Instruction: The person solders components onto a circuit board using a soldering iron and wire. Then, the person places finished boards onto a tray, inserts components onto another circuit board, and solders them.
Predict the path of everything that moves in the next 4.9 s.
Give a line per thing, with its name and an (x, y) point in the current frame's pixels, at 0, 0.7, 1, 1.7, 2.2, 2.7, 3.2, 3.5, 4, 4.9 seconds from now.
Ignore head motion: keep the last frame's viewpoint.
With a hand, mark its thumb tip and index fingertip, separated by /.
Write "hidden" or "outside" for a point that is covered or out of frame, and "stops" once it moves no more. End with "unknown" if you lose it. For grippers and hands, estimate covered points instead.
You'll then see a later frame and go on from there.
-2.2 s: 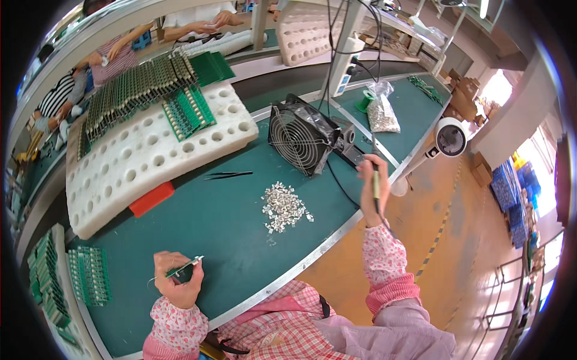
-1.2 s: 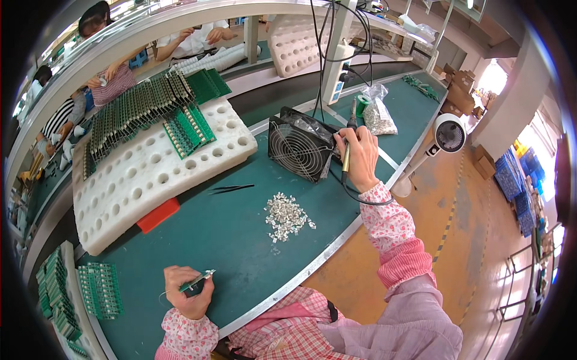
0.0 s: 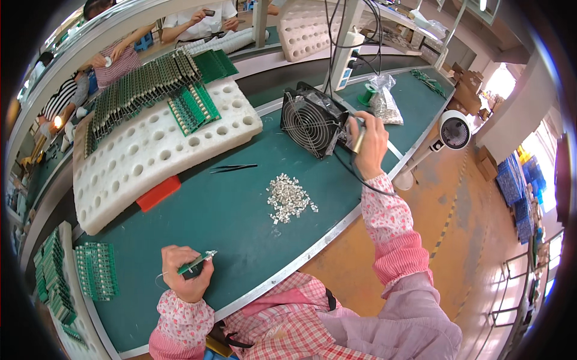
soldering iron: (361, 137) (382, 162) (376, 176) (370, 189) (282, 215) (271, 232) (264, 228) (258, 223) stops
green circuit board panel: (195, 263) (187, 259) (186, 249) (191, 248) (209, 248) (208, 251) (211, 253) (211, 252) (211, 252) (218, 254)
thin solder wire: (160, 275) (155, 270) (150, 262) (155, 254) (164, 253) (165, 253) (166, 257) (166, 258) (166, 259) (172, 257)
black soldering iron stand: (350, 142) (359, 150) stops
left hand: (203, 255)/(193, 258) (202, 254)/(187, 255) (190, 243)/(176, 235) (190, 241)/(181, 229) (211, 245)/(205, 229) (208, 244)/(206, 230) (215, 247)/(209, 231) (216, 245)/(209, 232) (214, 244)/(210, 232) (220, 248)/(219, 233)
right hand: (352, 122)/(359, 118) (363, 165)/(387, 145) (355, 169)/(375, 153) (352, 177)/(357, 171) (275, 217)/(273, 211) (255, 242)/(258, 232) (246, 242)/(251, 229) (239, 236)/(243, 219) (238, 230)/(243, 212) (235, 231)/(241, 215)

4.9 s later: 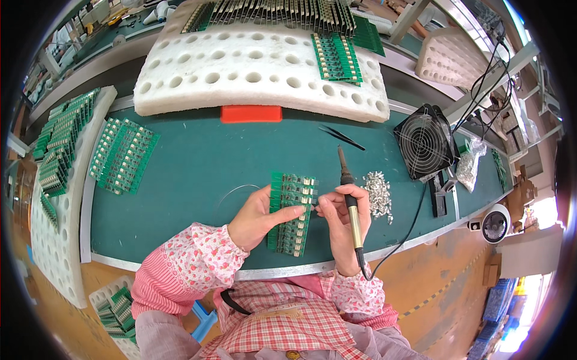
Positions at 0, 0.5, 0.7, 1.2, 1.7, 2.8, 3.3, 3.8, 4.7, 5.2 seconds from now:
soldering iron: (351, 202) (346, 209) (355, 209) (340, 207) (343, 207) (344, 217) (347, 218) (353, 212) (333, 227) (336, 225)
thin solder wire: (236, 188) (238, 190) (237, 191) (229, 191) (230, 192) (228, 197) (228, 198) (240, 196) (230, 195) (235, 196)
left hand: (302, 209)/(304, 192) (301, 213)/(307, 198) (302, 212)/(306, 197) (298, 207)/(299, 191) (298, 207)/(300, 192) (305, 222)/(301, 199) (307, 224)/(302, 200) (309, 226)/(310, 206) (300, 216)/(296, 203) (303, 219)/(302, 204)
right hand: (325, 201)/(340, 188) (321, 207)/(334, 199) (326, 209)/(342, 198) (314, 208)/(331, 195) (315, 209)/(334, 191) (315, 219)/(337, 202) (317, 220)/(339, 203) (324, 211)/(346, 196) (304, 224)/(324, 212) (309, 222)/(330, 209)

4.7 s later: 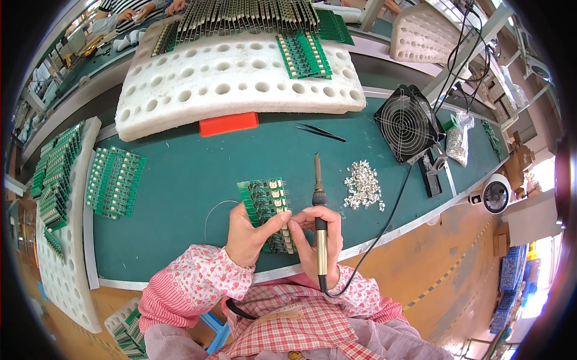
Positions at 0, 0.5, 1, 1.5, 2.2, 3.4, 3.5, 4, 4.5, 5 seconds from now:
soldering iron: (321, 222) (324, 220) (363, 222) (388, 260) (379, 267) (373, 252) (385, 236) (358, 208) (351, 205) (325, 201)
green circuit board panel: (268, 211) (272, 209) (281, 248) (279, 234) (281, 237) (286, 243) (289, 245) (256, 197) (272, 203) (273, 205)
thin solder wire: (216, 205) (221, 205) (271, 256) (277, 246) (277, 246) (287, 259) (283, 256) (210, 194) (215, 200) (213, 206)
left hand: (286, 216)/(281, 204) (290, 219)/(287, 204) (283, 246)/(280, 236) (269, 225)/(275, 221) (271, 225)/(276, 223) (282, 232)/(279, 239) (279, 232)/(278, 235) (270, 198)/(269, 190) (282, 206)/(282, 193) (285, 209)/(284, 195)
right hand: (292, 223)/(309, 209) (297, 221)/(316, 205) (356, 229)/(356, 206) (399, 260)/(386, 253) (379, 270)/(374, 263) (360, 256)/(360, 248) (373, 232)/(371, 227) (349, 210)/(352, 204) (324, 209)/(338, 194) (299, 206)/(315, 190)

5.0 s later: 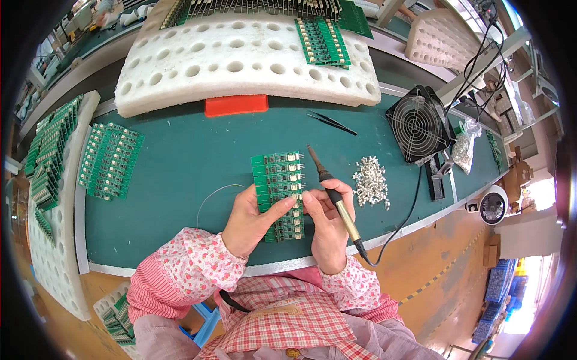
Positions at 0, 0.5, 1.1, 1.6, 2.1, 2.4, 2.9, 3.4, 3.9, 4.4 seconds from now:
soldering iron: (334, 195) (337, 195) (331, 198) (369, 209) (364, 223) (334, 221) (339, 220) (367, 206) (360, 192) (366, 203)
green circuit board panel: (279, 195) (280, 197) (272, 194) (264, 188) (275, 200) (275, 197) (290, 229) (274, 189) (271, 192) (276, 195)
thin solder wire: (215, 192) (215, 192) (212, 191) (211, 184) (217, 192) (220, 188) (279, 249) (222, 189) stops
left hand: (292, 200)/(292, 185) (293, 201)/(293, 186) (290, 203)/(288, 188) (284, 198)/(281, 186) (296, 214)/(288, 200) (294, 215)/(292, 204) (287, 227)/(299, 218) (283, 191)/(286, 186) (285, 198)/(285, 189) (288, 198)/(289, 192)
right hand: (307, 198)/(325, 183) (309, 197)/(328, 181) (307, 199)/(325, 183) (350, 209)/(360, 198) (342, 222)/(355, 202) (304, 226)/(323, 203) (313, 222)/(332, 200) (361, 204)/(362, 194) (355, 192)/(356, 182) (338, 207)/(352, 189)

